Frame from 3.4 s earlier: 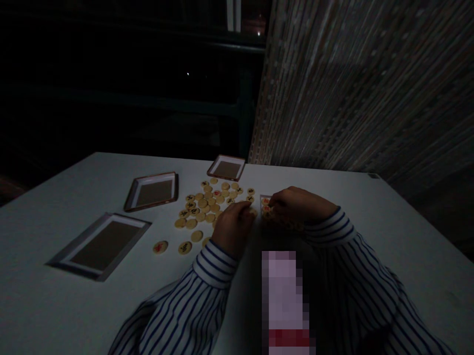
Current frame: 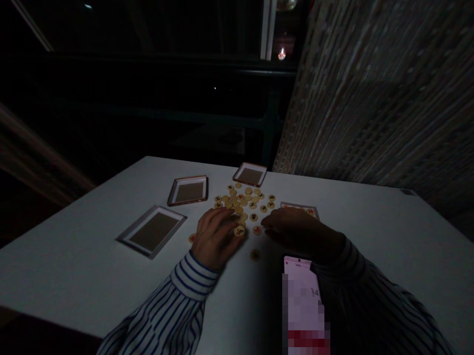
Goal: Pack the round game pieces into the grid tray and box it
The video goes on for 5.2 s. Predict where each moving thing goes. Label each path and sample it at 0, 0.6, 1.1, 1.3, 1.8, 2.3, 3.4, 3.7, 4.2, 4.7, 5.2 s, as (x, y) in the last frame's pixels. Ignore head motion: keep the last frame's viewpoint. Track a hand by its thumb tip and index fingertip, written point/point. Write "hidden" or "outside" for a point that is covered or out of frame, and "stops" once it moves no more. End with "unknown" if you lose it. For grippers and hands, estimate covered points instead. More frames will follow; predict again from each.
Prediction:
round wooden game piece with dark character: (239, 232) (267, 208) (284, 208) (286, 209) (285, 210) (288, 213) (287, 208) (297, 209) hidden hidden hidden
left hand: (239, 237)/(240, 226) (268, 214)/(265, 203) (285, 212)/(282, 203) (286, 213)/(283, 206) (287, 217)/(284, 208) (284, 210)/(282, 208) (284, 210)/(281, 206) (283, 217)/(283, 213) (281, 220)/(286, 219) stops
right hand: (270, 232)/(264, 230) (291, 205)/(285, 206) (300, 201)/(294, 202) (294, 206)/(290, 206) (292, 210)/(287, 209) (291, 209)/(283, 208) (287, 215)/(283, 206) (301, 213)/(295, 207) (303, 222)/(302, 222) (304, 224)/(301, 224) (303, 225)/(298, 224)

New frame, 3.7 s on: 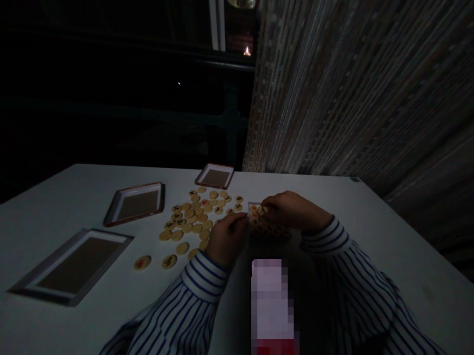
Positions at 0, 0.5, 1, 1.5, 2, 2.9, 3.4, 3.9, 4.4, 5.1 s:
left hand: (248, 221)/(249, 217) (247, 225)/(253, 222) (246, 225)/(251, 221) (246, 224)/(250, 221) (248, 227)/(251, 222) (252, 232)/(253, 223) (250, 233)/(253, 222) (250, 231)/(253, 222) (248, 229)/(251, 222) (232, 211)/(234, 209)
right hand: (266, 214)/(261, 209) (271, 223)/(270, 222) (271, 225)/(269, 224) (270, 226)/(266, 225) (270, 225)/(267, 223) (261, 229)/(261, 227) (265, 225)/(262, 224) (270, 221)/(268, 225) (273, 213)/(265, 213) (272, 199)/(262, 196)

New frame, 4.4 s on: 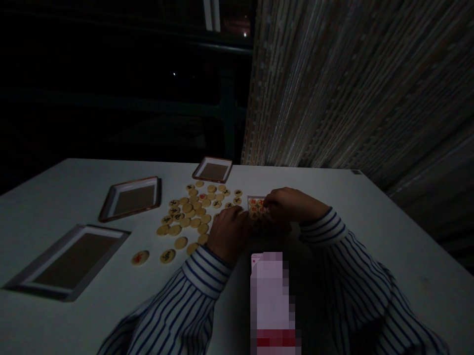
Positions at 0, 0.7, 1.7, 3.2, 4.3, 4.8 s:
round wooden game piece with dark character: (168, 256) (168, 256) (168, 256) (167, 260) (169, 255) (205, 234)
left hand: (247, 222)/(250, 216) (230, 205)/(232, 203) (141, 240)/(145, 232) (170, 264)/(171, 250) (178, 259)/(172, 242) (210, 241)/(205, 228)
right hand: (272, 207)/(265, 207) (271, 192)/(262, 189) (241, 214)/(235, 208) (201, 245)/(205, 244) (221, 237)/(217, 229) (245, 228)/(240, 225)

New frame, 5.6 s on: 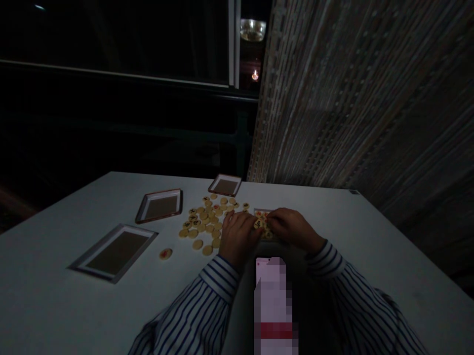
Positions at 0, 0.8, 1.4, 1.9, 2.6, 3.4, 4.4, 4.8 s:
right hand: (270, 221)/(266, 221) (269, 224)/(266, 224) (266, 221)/(261, 218) (266, 227)/(262, 217) (279, 224)/(275, 221) (280, 227)/(275, 224) (280, 226)/(276, 228) (280, 227)/(279, 230)

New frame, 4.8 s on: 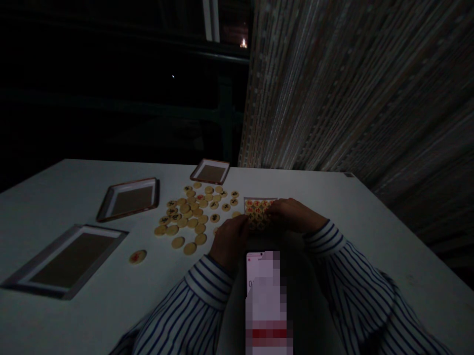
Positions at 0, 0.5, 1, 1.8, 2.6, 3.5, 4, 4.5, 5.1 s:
left hand: (247, 224)/(251, 219) (248, 224)/(251, 218) (247, 225)/(250, 218) (251, 227)/(252, 218) (251, 228)/(252, 220) (224, 214)/(226, 205) (220, 259)/(221, 246) (219, 266)/(224, 252) (218, 263)/(225, 250)
right hand: (272, 218)/(271, 221) (273, 219)/(270, 219) (282, 205)/(278, 206) (283, 212)/(279, 213) (281, 210)/(282, 215) (278, 205)/(281, 208) (264, 215)/(266, 218) (249, 241)/(247, 240) (252, 237)/(248, 236)

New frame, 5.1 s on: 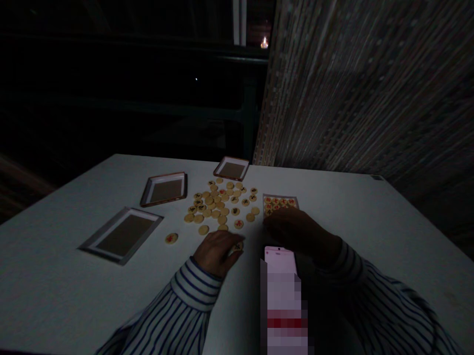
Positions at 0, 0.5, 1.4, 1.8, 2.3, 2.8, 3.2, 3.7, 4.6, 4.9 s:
round wooden game piece with dark character: (238, 247) (242, 234) (277, 200) (284, 190) (283, 194) (285, 192) (288, 193) (288, 194) (290, 192) (291, 197)
left hand: (238, 251)/(244, 240) (243, 241)/(247, 229) (279, 206)/(279, 193) (286, 197)/(287, 185) (284, 200)/(288, 186) (285, 199)/(288, 184) (288, 198)/(290, 187) (290, 195)/(288, 192) (289, 194)/(288, 192) (284, 192)/(284, 190)
right hand: (271, 230)/(267, 229) (277, 221)/(275, 221) (300, 200)/(295, 197) (302, 197)/(298, 194) (298, 197)/(296, 198) (291, 194)/(289, 194) (293, 194)/(290, 194) (293, 196)/(288, 197) (289, 200)/(287, 192) (291, 201)/(289, 195)

